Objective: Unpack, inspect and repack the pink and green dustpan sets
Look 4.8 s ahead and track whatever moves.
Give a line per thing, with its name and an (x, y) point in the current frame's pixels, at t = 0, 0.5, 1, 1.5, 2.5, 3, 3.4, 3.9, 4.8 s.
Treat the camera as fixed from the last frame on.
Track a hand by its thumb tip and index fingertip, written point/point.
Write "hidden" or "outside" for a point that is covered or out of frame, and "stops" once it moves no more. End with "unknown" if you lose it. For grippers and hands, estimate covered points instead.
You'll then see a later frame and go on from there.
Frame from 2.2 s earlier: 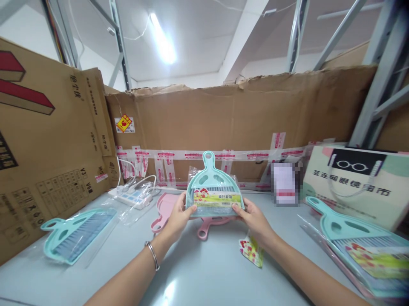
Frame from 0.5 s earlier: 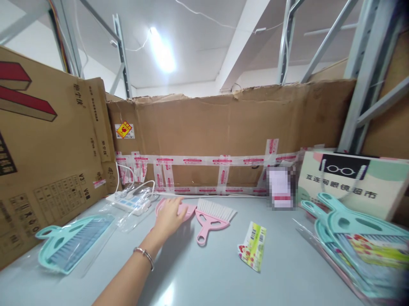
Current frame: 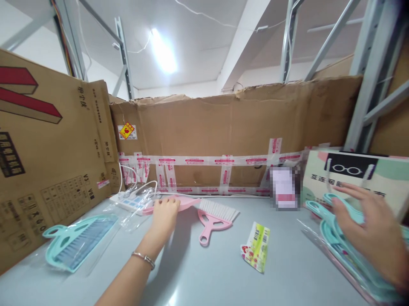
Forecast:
pink dustpan: (175, 204) (219, 242) (217, 221) (187, 188) (184, 189) (224, 236) (225, 240) (222, 238) (217, 235)
pink brush with white bristles: (215, 218) (215, 219) (214, 219) (214, 220) (220, 225) (227, 230) (227, 235) (224, 236) (221, 256)
colorful label card: (256, 247) (256, 247) (256, 247) (256, 247) (256, 247) (256, 247) (256, 247) (256, 247) (270, 247)
left hand: (171, 211)/(179, 209) (198, 215)/(202, 230) (193, 198)/(196, 191) (173, 188)/(171, 186) (170, 188)/(171, 184) (212, 211)/(216, 206) (213, 214)/(217, 210) (210, 212)/(214, 209) (206, 222)/(205, 215)
right hand: (323, 199)/(320, 189) (235, 221)/(229, 215) (233, 213)/(227, 209) (228, 220)/(217, 216) unknown

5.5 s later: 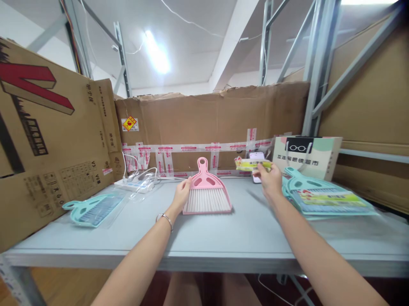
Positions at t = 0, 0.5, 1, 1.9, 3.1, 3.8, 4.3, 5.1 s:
pink dustpan: (206, 193) (201, 186) (200, 181) (212, 185) (215, 189) (215, 183) (212, 186) (210, 187)
pink brush with white bristles: (206, 190) (200, 181) (198, 177) (209, 181) (210, 183) (212, 178) (210, 181) (208, 183)
colorful label card: (252, 165) (204, 196) (202, 187) (213, 188) (217, 188) (219, 187) (215, 188) (211, 187)
clear plastic bag: (141, 185) (141, 185) (141, 185) (145, 183) (193, 171) (211, 178) (211, 181) (210, 186)
left hand: (193, 178)/(197, 182) (193, 178)/(196, 182) (198, 183)/(193, 177) (145, 187)/(146, 188) (201, 182)/(204, 183) (212, 185)/(204, 175) (209, 190)/(202, 178) (205, 191)/(203, 187)
right hand: (254, 164)/(255, 164) (209, 188)/(214, 187) unknown

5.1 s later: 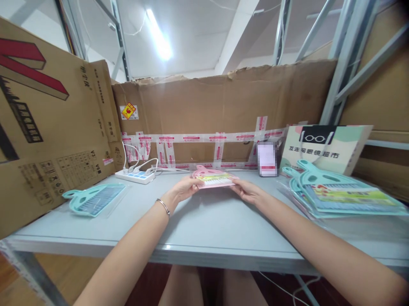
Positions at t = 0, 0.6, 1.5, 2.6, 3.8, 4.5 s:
pink dustpan: (213, 178) (214, 173) (217, 174) (219, 173) (211, 166) (208, 181)
pink brush with white bristles: (211, 174) (214, 169) (216, 170) (218, 169) (211, 162) (206, 174)
clear plastic bag: (213, 178) (215, 172) (217, 174) (220, 173) (212, 167) (208, 183)
left hand: (207, 183)/(206, 178) (206, 178)/(198, 172) (207, 187)/(212, 185) (198, 179)/(197, 181) (196, 175)/(189, 162) (201, 184)/(199, 181)
right hand: (230, 181)/(227, 177) (229, 180)/(228, 178) (228, 181)/(227, 178) (233, 178)/(235, 175) (225, 176)/(232, 165) (229, 180)/(226, 171)

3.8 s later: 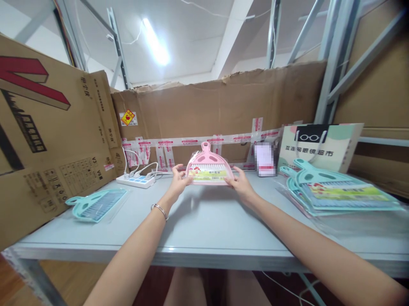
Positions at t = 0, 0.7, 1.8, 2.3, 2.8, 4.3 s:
pink dustpan: (209, 168) (206, 183) (222, 181) (213, 182) (201, 176) (189, 171)
pink brush with white bristles: (208, 165) (205, 177) (218, 177) (210, 178) (201, 172) (192, 164)
colorful label card: (209, 174) (208, 186) (228, 179) (222, 183) (239, 183) (247, 186)
clear plastic bag: (209, 170) (206, 186) (142, 168) (135, 195) stops
left hand: (194, 178)/(187, 166) (200, 187)/(198, 184) (146, 169)/(122, 167) (194, 170)/(194, 166) (191, 168)/(186, 165) (188, 168)/(183, 161)
right hand: (223, 178)/(229, 167) (226, 181)/(224, 173) (233, 180)/(234, 177) (225, 185)/(222, 181) (237, 171)/(239, 168) (241, 185)/(238, 178)

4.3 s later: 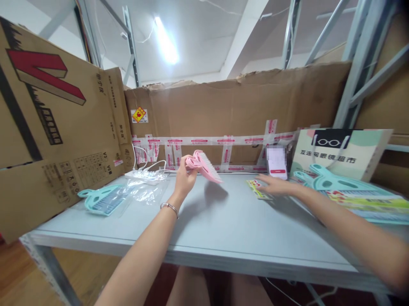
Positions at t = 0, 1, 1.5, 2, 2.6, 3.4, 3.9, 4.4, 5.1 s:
pink dustpan: (206, 170) (197, 181) (193, 186) (201, 185) stops
pink brush with white bristles: (204, 163) (221, 196) (227, 194) (235, 188) (235, 193) stops
green dustpan: (355, 192) (355, 192) (343, 193) (355, 200) (225, 170) (222, 170) (223, 170) (223, 171) (207, 160)
green brush with blue bristles: (353, 190) (353, 190) (341, 190) (353, 196) (224, 166) (221, 168) (222, 168) (224, 168) (252, 153)
colorful label card: (367, 201) (367, 201) (351, 200) (367, 208) (228, 172) (228, 171) (231, 171) (234, 171) (269, 184)
clear plastic bag: (360, 196) (360, 196) (350, 198) (363, 206) (229, 177) (214, 164) (149, 174) (153, 175) (153, 175)
left hand: (201, 168)/(195, 159) (186, 181)/(185, 183) (180, 196)/(187, 193) (237, 202)/(233, 194) (212, 158)/(208, 157) (191, 153)/(190, 160) (139, 165)/(127, 163) (204, 162)/(203, 153) (200, 157)/(191, 151)
right hand: (253, 187)/(249, 180) (229, 202)/(225, 204) (348, 187)/(343, 179) (385, 189)/(408, 203) (244, 155)/(249, 156) (233, 170)/(233, 169) unknown

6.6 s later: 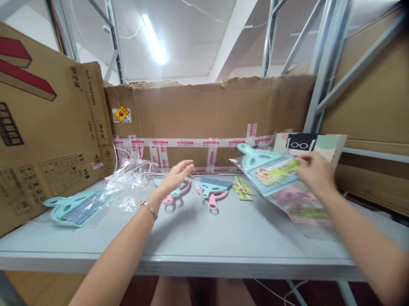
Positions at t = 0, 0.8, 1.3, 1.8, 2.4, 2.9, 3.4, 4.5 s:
green dustpan: (268, 170) (198, 165) (198, 164) (217, 167) (224, 164) (206, 171) (180, 179) (180, 185)
green brush with blue bristles: (266, 167) (195, 162) (196, 161) (214, 163) (222, 159) (213, 171) (210, 186) (210, 183)
colorful label card: (277, 172) (200, 164) (202, 163) (227, 163) (250, 222) stops
clear plastic bag: (273, 174) (201, 166) (201, 166) (152, 163) (135, 177) stops
bagged pink dustpan set: (307, 208) (307, 208) (307, 208) (307, 208) (307, 208) (307, 208) (307, 208) (252, 182)
left hand: (194, 167)/(194, 163) (183, 164)/(177, 171) (183, 163)/(177, 172) (140, 161)/(141, 167) (191, 169)/(190, 158) (203, 175)/(199, 163) (177, 176)/(176, 177) (194, 165)/(194, 163)
right hand: (297, 163)/(297, 162) (212, 166)/(213, 170) (214, 169)/(215, 169) (230, 165)/(231, 169) (237, 163)/(235, 162) (209, 174)/(207, 167) (216, 188)/(207, 187) (261, 163)/(264, 168)

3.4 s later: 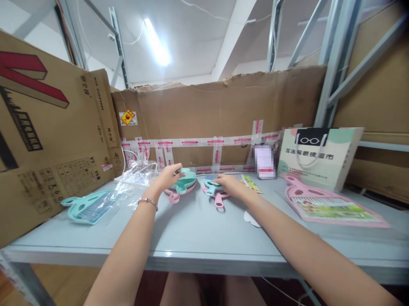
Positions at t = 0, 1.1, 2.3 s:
bagged pink dustpan set: (329, 207) (256, 179) (212, 167)
left hand: (182, 175)/(181, 177) (198, 164)/(198, 162) (194, 163)/(188, 174)
right hand: (221, 187)/(212, 185) (267, 160)/(271, 165) (227, 167)/(223, 171)

